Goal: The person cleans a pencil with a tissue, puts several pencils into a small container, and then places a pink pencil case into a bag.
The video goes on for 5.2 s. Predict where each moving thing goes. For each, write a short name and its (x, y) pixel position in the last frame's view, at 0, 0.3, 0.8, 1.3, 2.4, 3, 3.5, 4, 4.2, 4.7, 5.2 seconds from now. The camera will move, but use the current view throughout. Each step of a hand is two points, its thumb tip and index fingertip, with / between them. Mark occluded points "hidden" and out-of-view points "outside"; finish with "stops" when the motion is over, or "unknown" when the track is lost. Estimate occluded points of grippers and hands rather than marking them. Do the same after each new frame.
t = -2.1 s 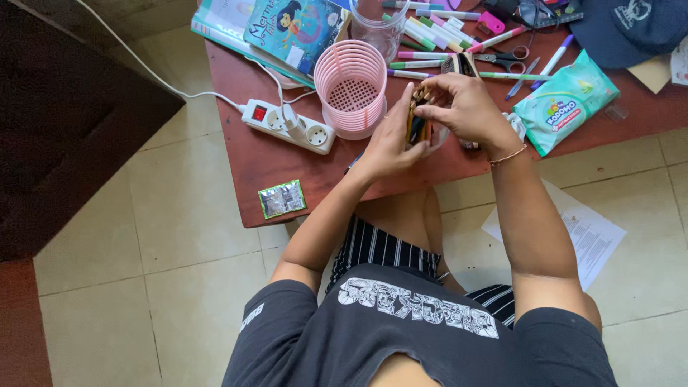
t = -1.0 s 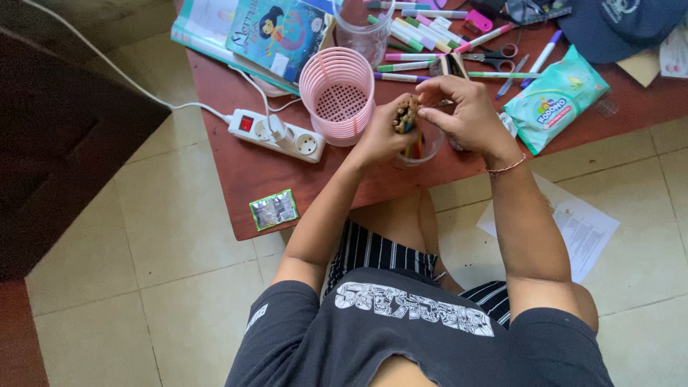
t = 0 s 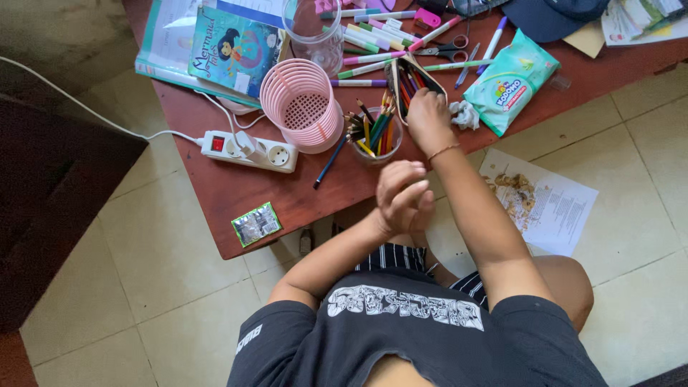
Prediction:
dark patterned pencil case: (414, 86) (407, 92) (403, 102) (511, 132) (670, 237) (600, 219) (594, 232) (601, 234) (610, 235) (581, 221) (575, 197)
bunch of mostly orange and red pencils: (409, 84) (409, 84) (402, 90) (483, 105) (575, 196) (541, 195) (546, 223) (558, 230) (568, 228) (559, 223) (612, 250)
left hand: (425, 190)/(415, 183) (423, 167)/(405, 144) (423, 142)/(401, 125) (483, 157)/(472, 128) (544, 239)/(556, 233) (522, 239)/(532, 230) (523, 248)/(534, 238) (517, 244)/(543, 242) (518, 241)/(546, 240) (504, 234)/(527, 231) (502, 221)/(535, 218)
right hand: (419, 103)/(426, 94) (409, 112)/(422, 93) (404, 113)/(417, 102) (468, 133)/(480, 118) (546, 205)/(547, 204) (521, 197)/(519, 200) (535, 217)/(531, 208) (551, 219)/(547, 214) (573, 215)/(560, 208) (559, 203)/(556, 202) (602, 235)/(593, 227)

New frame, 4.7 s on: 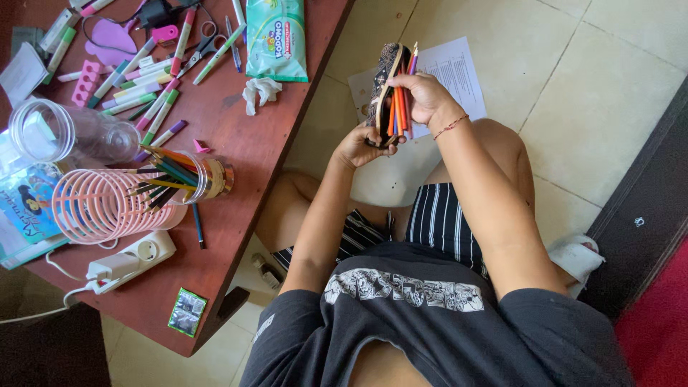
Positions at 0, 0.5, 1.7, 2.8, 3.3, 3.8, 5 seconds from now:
dark patterned pencil case: (388, 94) (366, 79) outside outside stops
bunch of mostly dark, green and yellow pencils: (172, 177) (172, 177) (172, 177) (172, 177) (172, 177) (189, 137) (215, 122)
bunch of mostly orange and red pencils: (401, 99) (426, 99) (421, 32) (257, 86) (248, 78) (200, 89) (199, 111)
small clear plastic jar: (204, 177) (204, 177) (204, 177) (204, 177) (204, 177) (207, 145) (217, 147)
left hand: (377, 140)/(396, 121) (359, 134)/(384, 109) outside (253, 85)/(236, 82) (268, 126)/(220, 125) (217, 140)/(152, 141) (171, 109)/(188, 98)
right hand: (392, 80)/(392, 80) (418, 89)/(410, 87) (416, 6)/(411, 17) (278, 79)/(264, 83) (253, 75)/(254, 76) (181, 109)/(190, 110) (189, 131)/(169, 101)

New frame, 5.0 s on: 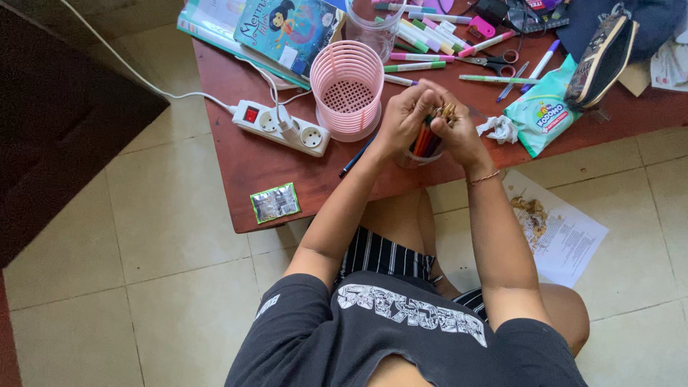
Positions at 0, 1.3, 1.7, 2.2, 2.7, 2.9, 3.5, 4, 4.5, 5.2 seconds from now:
bunch of mostly dark, green and yellow pencils: (427, 127) (454, 94) (459, 81) stops
bunch of mostly orange and red pencils: (441, 116) (464, 86) hidden hidden hidden hidden hidden hidden hidden hidden
small clear plastic jar: (421, 147) (455, 112) (452, 109) stops
pink zippered pencil case: hidden hidden hidden (315, 64) (334, 50) (328, 36) (294, 27) (324, 5) (533, 122) (637, 238)
blue mermaid book: (285, 26) (285, 26) (285, 26) (285, 26) (295, 21) (281, 16) outside (281, 17) (276, 8) (276, 8)
teal-edged plastic folder: (212, 19) (212, 19) (212, 19) (248, 55) (225, 27) (213, 23) (197, 25) (197, 28) (191, 14) (191, 14)
left hand: (430, 96)/(436, 97) (459, 134)/(422, 83) (372, 157)/(363, 135) (223, 41)/(215, 35) (294, 46)/outside (293, 62)/(299, 7) (279, 15)/outside (224, 0)/outside (472, 142)/(483, 123) (573, 211)/(596, 220)
right hand: (433, 125)/(426, 86) (475, 96)/(487, 40) (415, 96)/(424, 84) (378, 91)/(370, 82) (330, 85)/(328, 73) (326, 61)/(328, 45) (314, 49)/(313, 33) outside/(402, 10) (565, 191)/(571, 174) (606, 323)/(612, 323)

